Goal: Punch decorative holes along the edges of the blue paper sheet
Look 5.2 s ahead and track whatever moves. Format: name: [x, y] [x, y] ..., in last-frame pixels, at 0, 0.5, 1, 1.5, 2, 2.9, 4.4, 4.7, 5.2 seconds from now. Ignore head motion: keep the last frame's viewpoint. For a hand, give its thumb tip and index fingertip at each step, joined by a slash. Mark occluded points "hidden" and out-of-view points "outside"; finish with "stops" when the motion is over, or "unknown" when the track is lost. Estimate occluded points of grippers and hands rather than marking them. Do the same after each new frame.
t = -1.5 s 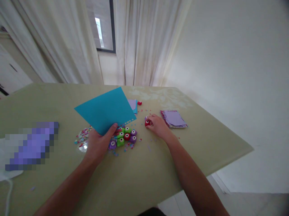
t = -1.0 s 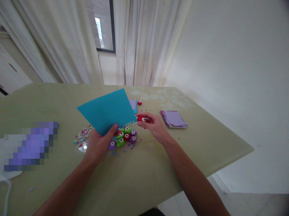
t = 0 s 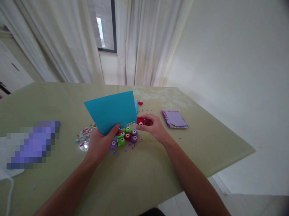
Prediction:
left hand: [120, 125]/[117, 127] [121, 124]/[118, 126] [122, 125]/[119, 127] [122, 125]/[120, 128] [122, 126]/[120, 128] [119, 124]/[116, 125] [117, 121]/[111, 115] [126, 126]/[124, 126] [121, 125]/[119, 126]
right hand: [134, 128]/[136, 119] [135, 127]/[137, 119] [138, 122]/[137, 121] [138, 121]/[137, 122] [136, 121]/[137, 123] [141, 128]/[139, 121] [129, 143]/[129, 132] [127, 136]/[130, 126] [127, 134]/[131, 126]

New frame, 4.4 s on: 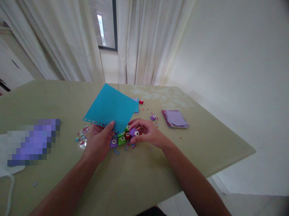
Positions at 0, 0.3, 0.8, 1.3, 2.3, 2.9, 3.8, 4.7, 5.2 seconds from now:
purple craft punch: [134, 133] [135, 127] [135, 127] [133, 126] [133, 127] [132, 129] [132, 129] [142, 118] [144, 126]
left hand: [118, 119]/[112, 114] [127, 125]/[125, 125] [122, 124]/[120, 125] [126, 125]/[124, 125] [126, 127]/[125, 126] [128, 127]/[126, 125] [128, 127]/[127, 127] [125, 125]/[122, 129] [122, 125]/[121, 131]
right hand: [130, 142]/[130, 131] [128, 135]/[130, 125] [128, 133]/[132, 125] [130, 127]/[130, 123] [129, 131]/[129, 124] [129, 131]/[127, 128] [129, 127]/[129, 130] [138, 120]/[140, 116] [145, 122]/[143, 119]

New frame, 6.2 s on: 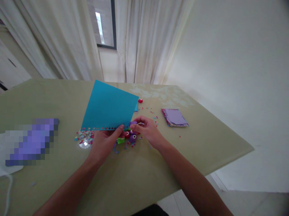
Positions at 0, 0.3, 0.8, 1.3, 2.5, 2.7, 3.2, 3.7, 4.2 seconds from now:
blue paper sheet: [109, 108] [110, 108] [111, 109] [112, 110] [113, 112] [113, 113] [113, 113] [108, 112] [110, 109]
light purple craft punch: [134, 124] [134, 124] [134, 125] [134, 126] [133, 126] [133, 126] [132, 126] [140, 118] [148, 120]
left hand: [126, 125]/[124, 129] [127, 125]/[125, 128] [126, 126]/[125, 131] [127, 126]/[125, 131] [130, 129]/[129, 128] [130, 128]/[129, 127] [129, 129]/[127, 132] [127, 127]/[125, 132] [122, 124]/[120, 136]
right hand: [129, 126]/[132, 124] [129, 126]/[134, 125] [127, 129]/[131, 126] [127, 130]/[131, 126] [129, 123]/[133, 129] [130, 123]/[134, 130] [129, 124]/[133, 130] [138, 115]/[138, 117] [147, 123]/[144, 120]

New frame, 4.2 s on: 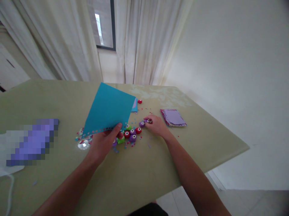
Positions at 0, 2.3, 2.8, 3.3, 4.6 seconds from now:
blue paper sheet: [110, 109] hidden [55, 105] [89, 106] [110, 110]
red craft punch: [138, 130] [130, 124] [129, 126] [130, 127] [132, 124]
bunch of colorful craft punches: [125, 135] [114, 120] [118, 121] stops
pile of colorful paper confetti: [84, 137] [92, 141] [89, 138] [84, 137] [84, 137]
right hand: [146, 123]/[144, 120] [99, 131]/[104, 126] [96, 144]/[94, 146] [127, 133]/[128, 126] [130, 126]/[130, 122]

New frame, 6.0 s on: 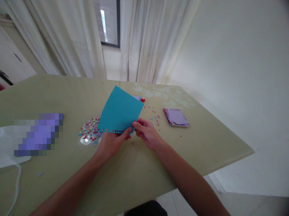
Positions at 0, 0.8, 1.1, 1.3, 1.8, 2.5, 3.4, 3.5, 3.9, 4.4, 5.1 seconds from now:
blue paper sheet: [120, 112] [113, 110] [99, 105] [96, 106] [103, 106] [115, 109] [121, 113] [122, 116] [121, 113] [123, 113] [119, 112]
red craft punch: [135, 124] [143, 117] [145, 118] [146, 116] stops
dark purple craft punch: hidden hidden [131, 118] [131, 118] [136, 121] stops
left hand: [133, 128]/[131, 129] [126, 122]/[125, 132] [115, 115]/[115, 128] [113, 115]/[114, 128] [117, 118]/[116, 129] [125, 123]/[122, 134] [127, 126]/[124, 138] [128, 127]/[125, 138] [129, 127]/[125, 137] [129, 127]/[126, 135] [128, 126]/[124, 138]
right hand: [132, 123]/[135, 126] [140, 119]/[141, 114] [144, 119]/[142, 116] [145, 117]/[143, 112] [136, 123]/[133, 121] [135, 118]/[134, 121] [137, 117]/[137, 120] [137, 117]/[137, 121] [136, 118]/[136, 122] [133, 120]/[137, 126] [135, 119]/[138, 119]

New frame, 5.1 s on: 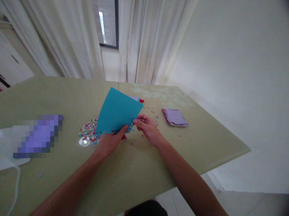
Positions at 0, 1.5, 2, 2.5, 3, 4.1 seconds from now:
blue paper sheet: [118, 112] [110, 110] [107, 112] [109, 113] [108, 113] [114, 115]
dark purple craft punch: [135, 122] [154, 114] stops
left hand: [127, 126]/[124, 138] [121, 122]/[117, 135] [122, 122]/[118, 131] [122, 124]/[119, 131] [123, 123]/[119, 130] [126, 126]/[122, 131]
right hand: [134, 120]/[137, 120] [132, 118]/[128, 114] [135, 114]/[134, 113] [132, 116]/[132, 117] [131, 116]/[132, 117] [131, 115]/[133, 119]

